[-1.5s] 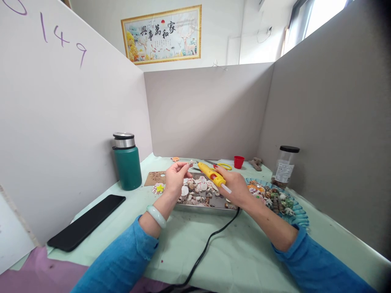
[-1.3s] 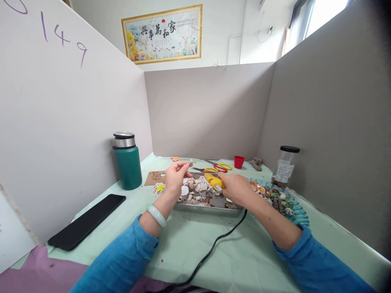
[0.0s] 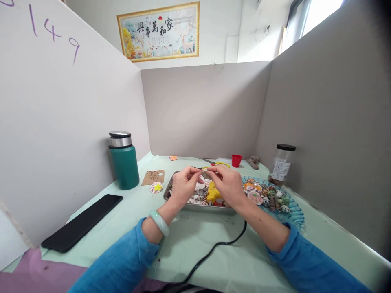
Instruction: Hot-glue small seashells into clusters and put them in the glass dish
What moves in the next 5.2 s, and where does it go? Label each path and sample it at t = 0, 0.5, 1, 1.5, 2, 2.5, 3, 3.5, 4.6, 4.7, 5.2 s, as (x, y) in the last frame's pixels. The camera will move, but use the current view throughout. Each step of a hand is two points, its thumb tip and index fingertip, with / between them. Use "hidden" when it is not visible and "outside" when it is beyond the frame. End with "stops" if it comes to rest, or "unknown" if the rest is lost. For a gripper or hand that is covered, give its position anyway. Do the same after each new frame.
small seashell cluster: (204, 170) (203, 171) (203, 171) (209, 168) (205, 170) (212, 167) (211, 168) (212, 168) (208, 173) stops
left hand: (202, 173)/(200, 174) (202, 173)/(200, 174) (202, 173)/(200, 175) (198, 170)/(197, 172) (204, 173)/(202, 173) (200, 197)/(202, 196) (196, 197)/(200, 197) (202, 176)/(203, 175) (205, 176)/(204, 174) (205, 176)/(205, 175) (204, 176)/(206, 178)

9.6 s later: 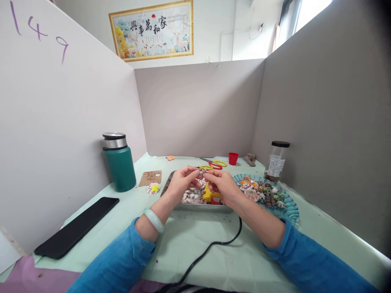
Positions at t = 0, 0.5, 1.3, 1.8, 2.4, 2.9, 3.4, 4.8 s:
yellow hot glue gun: (210, 194) (210, 194) (210, 194) (210, 194) (210, 194) (210, 194) (210, 194) (223, 193)
small seashell cluster: (202, 172) (203, 172) (203, 173) (203, 173) (203, 173) (201, 171) (202, 171) (223, 158)
left hand: (201, 171)/(199, 172) (204, 174)/(200, 174) (203, 176)/(201, 174) (202, 177)/(202, 178) (200, 176)/(202, 176) (199, 169)/(202, 176) (199, 170)/(201, 176) (216, 197)/(222, 190)
right hand: (203, 174)/(206, 177) (204, 175)/(206, 180) (205, 175)/(207, 179) (204, 176)/(206, 180) (204, 174)/(206, 179) (204, 172)/(204, 173) (205, 173)/(203, 175) (221, 159)/(222, 162)

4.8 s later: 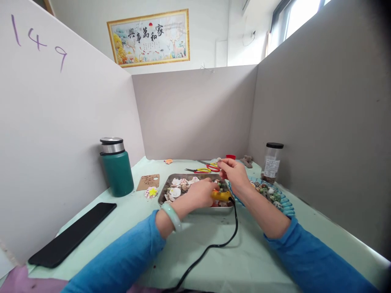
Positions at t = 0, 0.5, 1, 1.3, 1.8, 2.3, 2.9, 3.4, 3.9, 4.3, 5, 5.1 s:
yellow hot glue gun: (220, 195) (207, 164) (196, 154) (182, 152) (191, 161) (208, 178) (205, 181) (205, 182) stops
small seashell cluster: (219, 161) (226, 154) (221, 156) (220, 158) (224, 156) (223, 157) (217, 160) stops
left hand: (213, 200)/(218, 192) (201, 177)/(208, 171) (197, 172)/(202, 166) (190, 169)/(181, 171) (199, 175)/(196, 171) (210, 190)/(206, 179) (203, 192)/(201, 183) stops
right hand: (217, 162)/(218, 164) (226, 154)/(226, 156) (221, 157)/(221, 160) (219, 160)/(218, 161) (224, 156)/(223, 159) (222, 158)/(222, 160) (217, 161)/(216, 161) stops

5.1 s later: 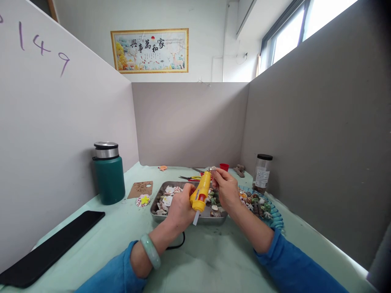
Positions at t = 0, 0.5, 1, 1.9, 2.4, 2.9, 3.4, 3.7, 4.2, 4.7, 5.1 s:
yellow hot glue gun: (202, 192) (203, 194) (202, 194) (202, 193) (203, 195) (201, 192) (201, 193) (202, 193) (203, 195) (182, 176) (175, 189)
left hand: (197, 203)/(195, 193) (198, 205)/(197, 195) (198, 204)/(196, 194) (197, 204)/(196, 194) (199, 204)/(196, 195) (197, 204)/(195, 195) (198, 203)/(196, 194) (198, 205)/(197, 195) (198, 205)/(197, 195) (186, 185)/(181, 184) (170, 197)/(169, 188)

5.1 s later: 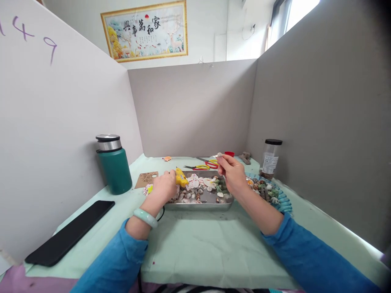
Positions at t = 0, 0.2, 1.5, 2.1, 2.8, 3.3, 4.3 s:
yellow hot glue gun: (180, 178) (176, 182) hidden (164, 187) stops
small seashell cluster: (219, 155) (219, 156) (206, 166) (203, 168) stops
left hand: (176, 186)/(174, 178) (169, 187)/(172, 180) (197, 174)/(194, 169) (199, 172)/(195, 168) (200, 173)/(196, 163) (201, 173)/(197, 164) (200, 175)/(201, 165)
right hand: (218, 157)/(217, 158) (218, 158)/(217, 158) (206, 167)/(205, 169) (205, 169)/(204, 172) (204, 169)/(203, 171) (204, 170)/(202, 171) (204, 170)/(206, 173)

